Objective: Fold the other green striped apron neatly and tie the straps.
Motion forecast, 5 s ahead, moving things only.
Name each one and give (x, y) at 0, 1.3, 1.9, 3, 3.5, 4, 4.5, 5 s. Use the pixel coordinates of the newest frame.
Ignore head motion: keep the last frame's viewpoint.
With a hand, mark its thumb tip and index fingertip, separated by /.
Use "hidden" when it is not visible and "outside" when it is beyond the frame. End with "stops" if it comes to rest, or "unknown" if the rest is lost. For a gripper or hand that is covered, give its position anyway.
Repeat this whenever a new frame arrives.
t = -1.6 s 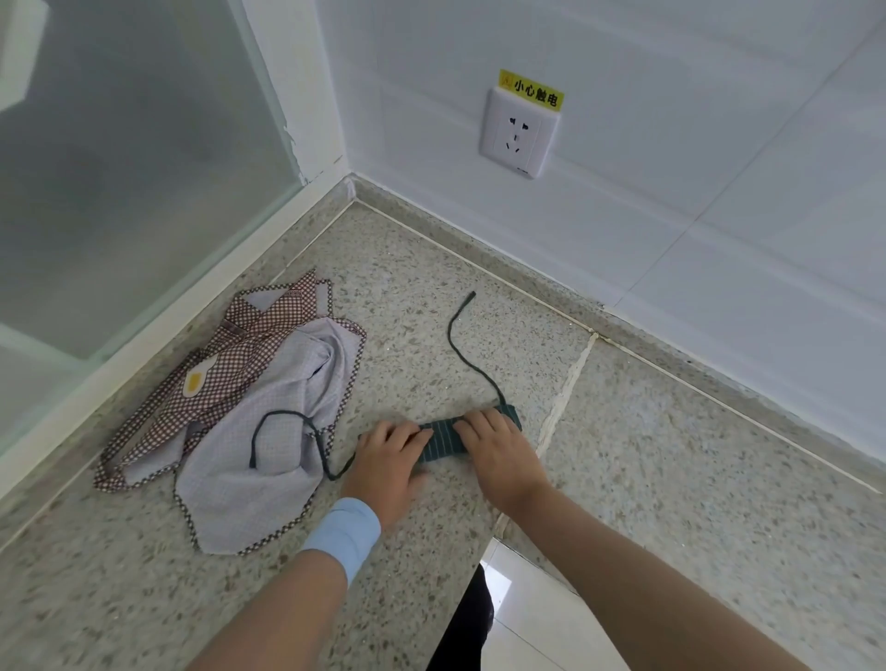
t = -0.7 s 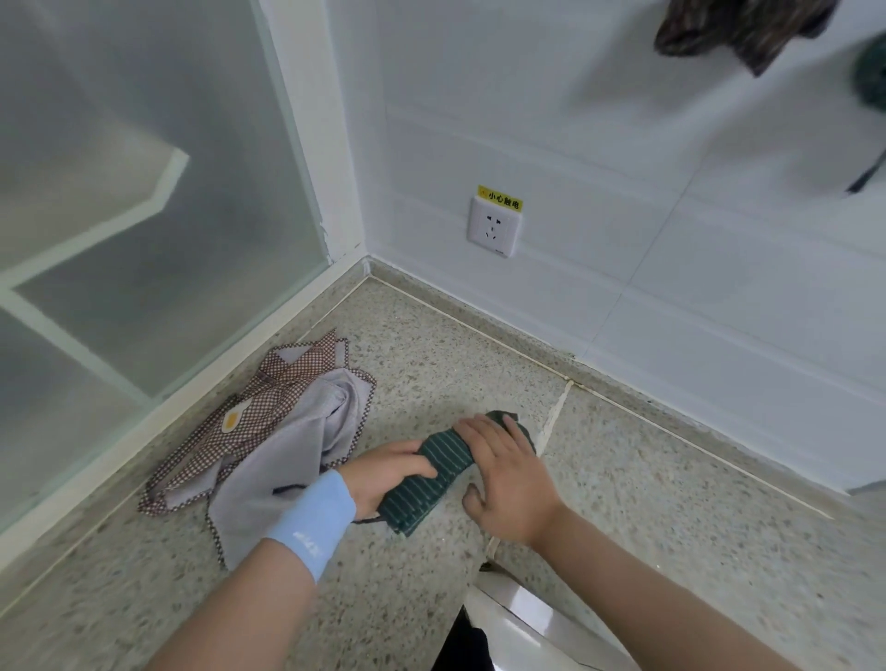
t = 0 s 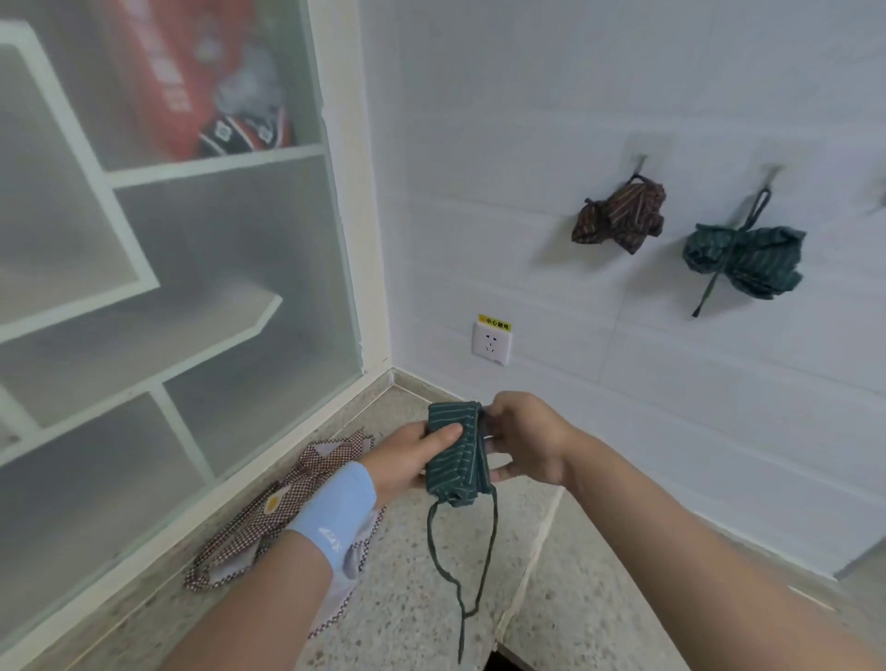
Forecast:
green striped apron: (457, 452) (422, 369) (461, 418) (459, 447) (424, 439) (399, 415) (444, 431) (434, 507)
left hand: (468, 425)/(468, 432) (434, 394)/(420, 372) (468, 405)/(467, 393) (453, 411)/(458, 439) (400, 399)/(407, 431) (369, 402)/(390, 419) (418, 417)/(433, 398) (420, 490)/(427, 490)
right hand: (480, 417)/(455, 427) (484, 396)/(476, 414) (450, 356)/(445, 369) (481, 402)/(484, 422) (445, 389)/(436, 386) (410, 421)/(419, 436) (469, 438)/(449, 439) (437, 486)/(440, 478)

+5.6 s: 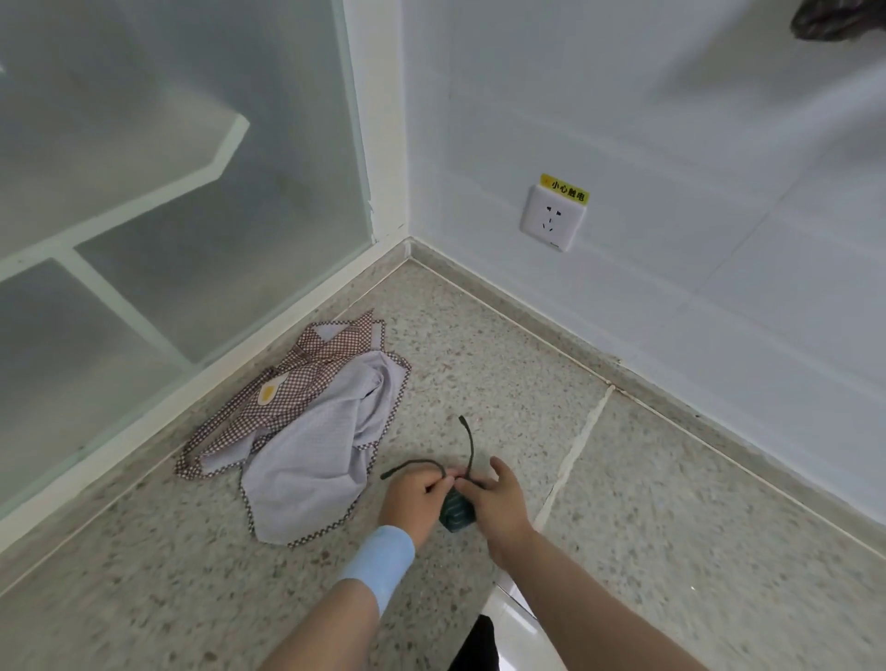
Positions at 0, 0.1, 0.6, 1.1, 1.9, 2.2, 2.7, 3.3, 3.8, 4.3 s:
green striped apron: (458, 508) (462, 510) (463, 527) (460, 536) (457, 526) (455, 520) (457, 516) (451, 497) stops
left hand: (449, 476)/(462, 473) (452, 479)/(460, 485) (460, 495)/(462, 518) (445, 507)/(454, 497) (439, 492)/(452, 493) (448, 497)/(448, 505) (432, 502)/(432, 522) (430, 503)/(432, 520) (434, 484)/(421, 508) (446, 512)/(427, 526)
right hand: (459, 485)/(486, 462) (471, 487)/(475, 479) (471, 493)/(462, 498) (459, 494)/(457, 504) (456, 502)/(452, 512) (452, 495)/(448, 506) (462, 508)/(459, 507) (463, 498)/(459, 504) (476, 493)/(477, 499) (476, 488)/(475, 497)

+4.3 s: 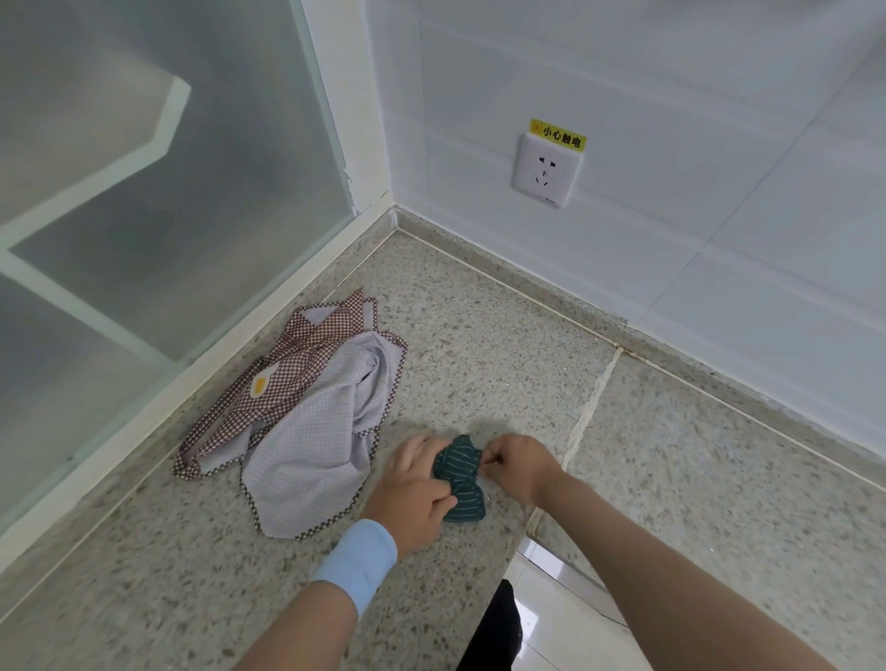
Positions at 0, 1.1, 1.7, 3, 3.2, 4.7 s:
green striped apron: (461, 479) (477, 508) (467, 494) (448, 495) (451, 499) (462, 516)
left hand: (453, 495)/(435, 510) (450, 491)/(450, 502) (452, 479)/(445, 504) (449, 476)/(449, 464) (454, 477)/(451, 471) (455, 491)/(458, 486)
right hand: (482, 467)/(482, 476) (503, 488)/(498, 492) (487, 485)/(485, 490) (456, 469)/(453, 466) (458, 469)/(455, 465) (468, 491)/(461, 498)

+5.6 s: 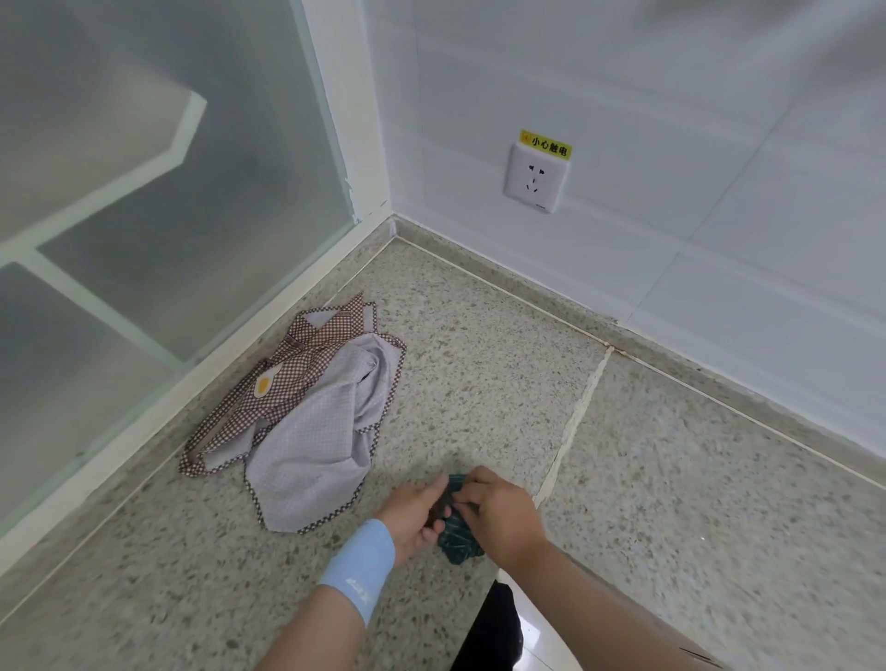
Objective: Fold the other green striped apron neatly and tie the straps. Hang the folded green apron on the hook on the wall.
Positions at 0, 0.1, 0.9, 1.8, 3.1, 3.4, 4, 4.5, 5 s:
green striped apron: (458, 526) (457, 526) (444, 504) (454, 490) (510, 456) (628, 422) outside outside outside
left hand: (452, 482)/(451, 503) (450, 487)/(448, 504) (413, 495)/(430, 496) (425, 480)/(441, 481) (522, 497)/(509, 440) (679, 465)/(685, 420) outside outside outside
right hand: (456, 504)/(453, 510) (456, 501)/(457, 513) (474, 480)/(471, 492) (460, 471)/(475, 480) (546, 464)/(519, 425) (711, 413)/(687, 385) outside outside outside

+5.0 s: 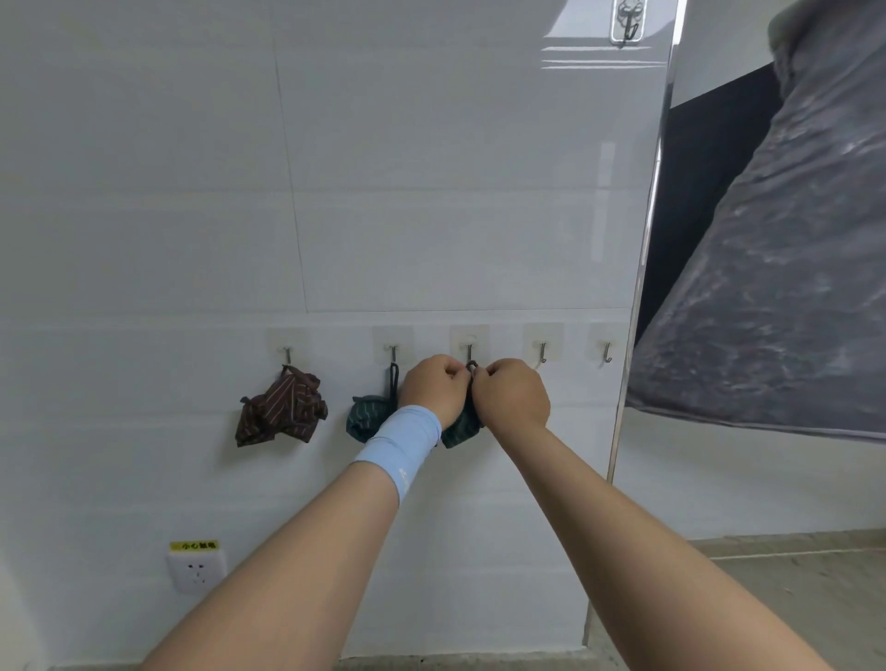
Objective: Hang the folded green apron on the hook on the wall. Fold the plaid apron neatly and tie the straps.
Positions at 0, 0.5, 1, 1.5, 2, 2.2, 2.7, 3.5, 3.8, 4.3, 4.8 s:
left hand: (462, 369)/(469, 379) (456, 400)/(458, 377) outside/(150, 645) outside outside outside outside outside outside outside outside
right hand: (486, 372)/(481, 395) (480, 393)/(484, 377) (185, 644)/(169, 648) outside outside outside outside outside outside outside outside

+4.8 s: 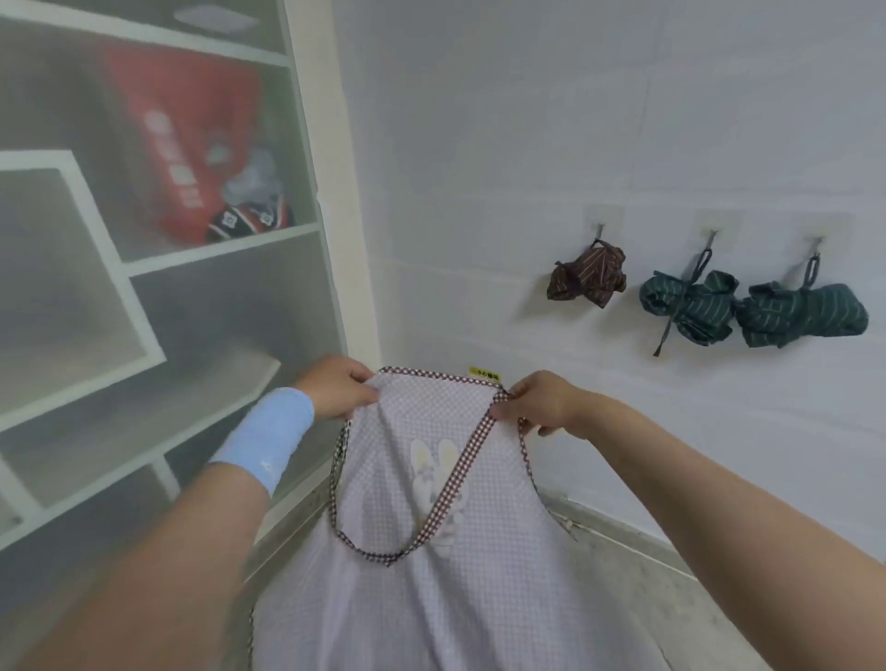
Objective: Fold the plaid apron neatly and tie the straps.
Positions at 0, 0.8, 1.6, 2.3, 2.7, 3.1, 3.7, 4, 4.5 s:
brown plaid apron: (443, 560) (423, 587) (444, 605) (437, 573) (439, 580) (452, 582) (438, 578) (432, 601) (433, 641)
left hand: (374, 398)/(375, 405) (371, 534)/(384, 532) (389, 525)/(388, 532) (415, 606)/(399, 600) (411, 666)/(409, 647) outside (319, 618)/(321, 636) (306, 649)/(304, 665) outside
right hand: (491, 411)/(505, 421) (466, 522)/(451, 518) (486, 534)/(482, 539) (435, 636)/(442, 623) (490, 629)/(486, 593) (511, 638)/(507, 596) (444, 613)/(442, 626) (440, 641)/(427, 623) outside

